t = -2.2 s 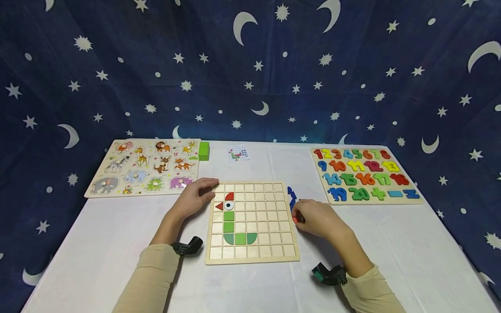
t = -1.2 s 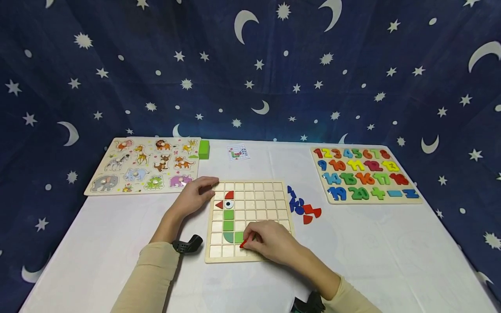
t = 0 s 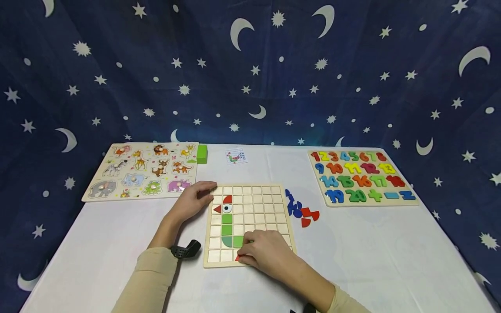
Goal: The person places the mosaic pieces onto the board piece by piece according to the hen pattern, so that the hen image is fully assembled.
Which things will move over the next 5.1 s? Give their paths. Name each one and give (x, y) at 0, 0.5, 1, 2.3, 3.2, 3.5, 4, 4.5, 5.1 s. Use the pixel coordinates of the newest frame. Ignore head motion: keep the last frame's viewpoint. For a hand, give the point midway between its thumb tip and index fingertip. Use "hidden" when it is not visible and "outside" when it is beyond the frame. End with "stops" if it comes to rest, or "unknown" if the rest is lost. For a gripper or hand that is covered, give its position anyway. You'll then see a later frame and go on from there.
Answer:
red quarter-circle mosaic piece: (315, 216) (315, 216) (315, 216) (316, 214) (311, 210) (299, 205) (271, 211) (255, 219) (245, 226)
right hand: (238, 260) (254, 247) (244, 265) (316, 218) (310, 215) (296, 209) (267, 215) (255, 222) (245, 225)

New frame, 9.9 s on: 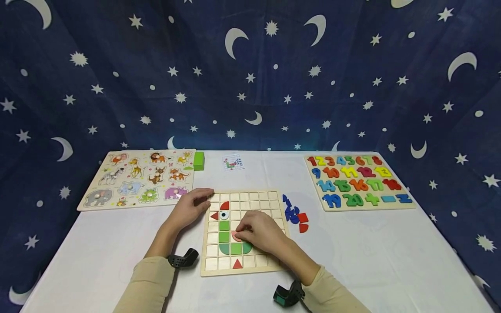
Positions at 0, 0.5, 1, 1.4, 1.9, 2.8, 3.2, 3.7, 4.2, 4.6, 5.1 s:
red square mosaic piece: (303, 217) (303, 217) (303, 217) (303, 217) (303, 217) (293, 208) (266, 220) (250, 231) (247, 236) stops
right hand: (236, 236) (238, 238) (276, 218) (306, 216) (304, 220) (294, 208) (266, 218) (251, 228) (248, 235) stops

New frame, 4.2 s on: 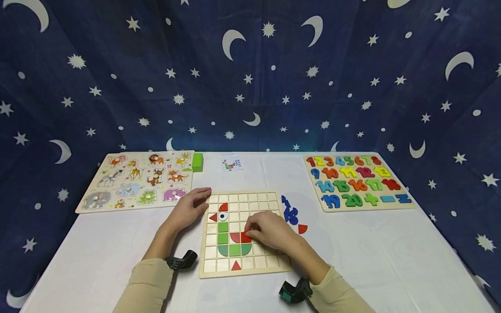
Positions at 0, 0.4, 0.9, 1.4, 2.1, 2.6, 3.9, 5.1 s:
red quarter-circle mosaic piece: (302, 229) (302, 229) (302, 229) (302, 228) (301, 228) (301, 225) (301, 216) (257, 235)
right hand: (246, 236) (247, 237) (247, 237) (259, 224) (305, 229) (304, 228) (303, 217) (260, 234)

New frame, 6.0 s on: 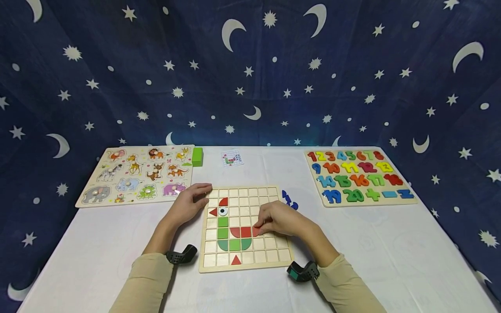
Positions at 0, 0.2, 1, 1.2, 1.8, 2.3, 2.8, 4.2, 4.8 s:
blue half-circle mosaic piece: (295, 205) (295, 205) (295, 205) (295, 205) (295, 205) (295, 205) (297, 206) (257, 220) (256, 223)
right hand: (258, 233) (257, 233) (257, 233) (256, 233) (287, 205) (298, 208) (298, 209) (259, 220) (257, 223)

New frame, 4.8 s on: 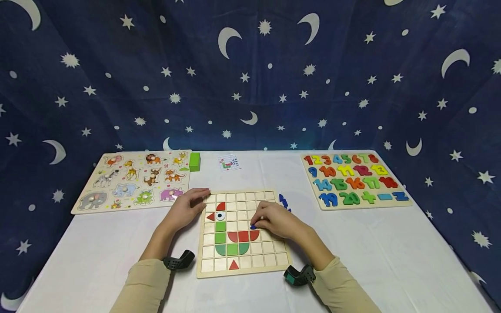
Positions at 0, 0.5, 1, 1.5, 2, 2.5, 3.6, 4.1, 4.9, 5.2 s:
right hand: (254, 227) (254, 228) (262, 218) (287, 208) (286, 210) (288, 211) (289, 213) (290, 211) stops

